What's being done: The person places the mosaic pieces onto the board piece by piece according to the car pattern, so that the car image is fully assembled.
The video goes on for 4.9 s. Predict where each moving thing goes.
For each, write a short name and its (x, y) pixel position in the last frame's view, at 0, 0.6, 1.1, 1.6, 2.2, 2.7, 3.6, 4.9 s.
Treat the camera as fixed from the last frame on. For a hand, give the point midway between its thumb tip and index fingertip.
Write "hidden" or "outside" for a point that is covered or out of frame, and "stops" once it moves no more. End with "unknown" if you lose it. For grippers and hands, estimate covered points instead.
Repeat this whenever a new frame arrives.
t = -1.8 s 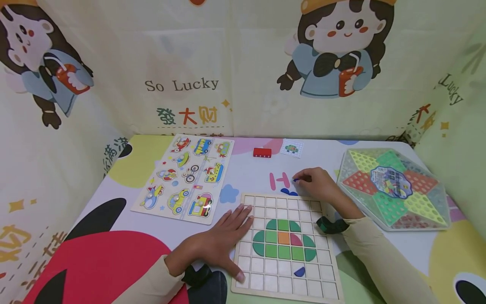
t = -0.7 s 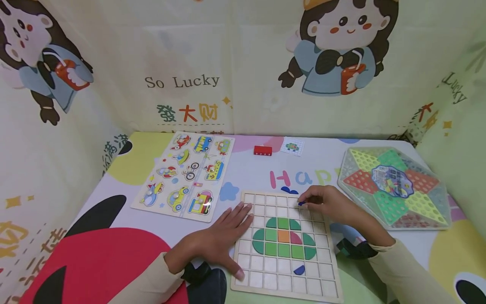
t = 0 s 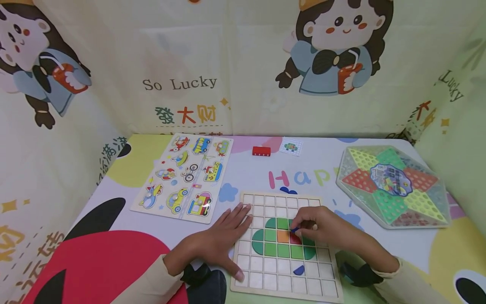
blue semicircle mosaic piece: (294, 230) (294, 252) (295, 266) stops
right hand: (294, 234) (293, 259) (294, 271) (293, 269) (293, 266) (292, 268) (294, 210) (292, 193)

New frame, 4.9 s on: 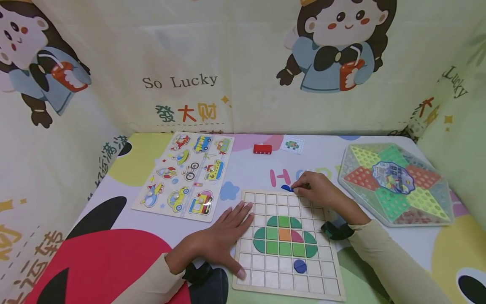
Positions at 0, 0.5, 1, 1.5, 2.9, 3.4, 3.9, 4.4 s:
blue semicircle mosaic piece: (292, 190) (291, 189) (292, 186) (284, 198) (275, 229) (269, 244) (268, 262) (270, 262)
right hand: (294, 191) (294, 192) (292, 187) (284, 200) (268, 238) (264, 254) (266, 268) (267, 270)

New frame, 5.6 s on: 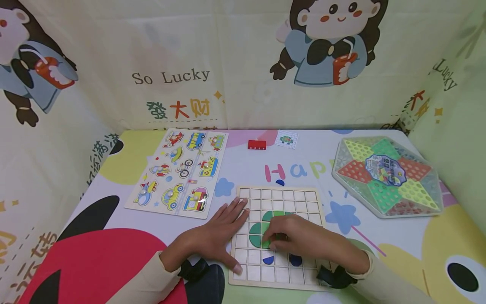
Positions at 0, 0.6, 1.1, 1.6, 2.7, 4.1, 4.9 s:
blue semicircle mosaic piece: (280, 182) (280, 182) (280, 182) (280, 183) (279, 179) (263, 245) (264, 259)
right hand: (265, 250) (278, 201) (280, 179) (278, 180) (278, 182) (262, 249) (262, 262)

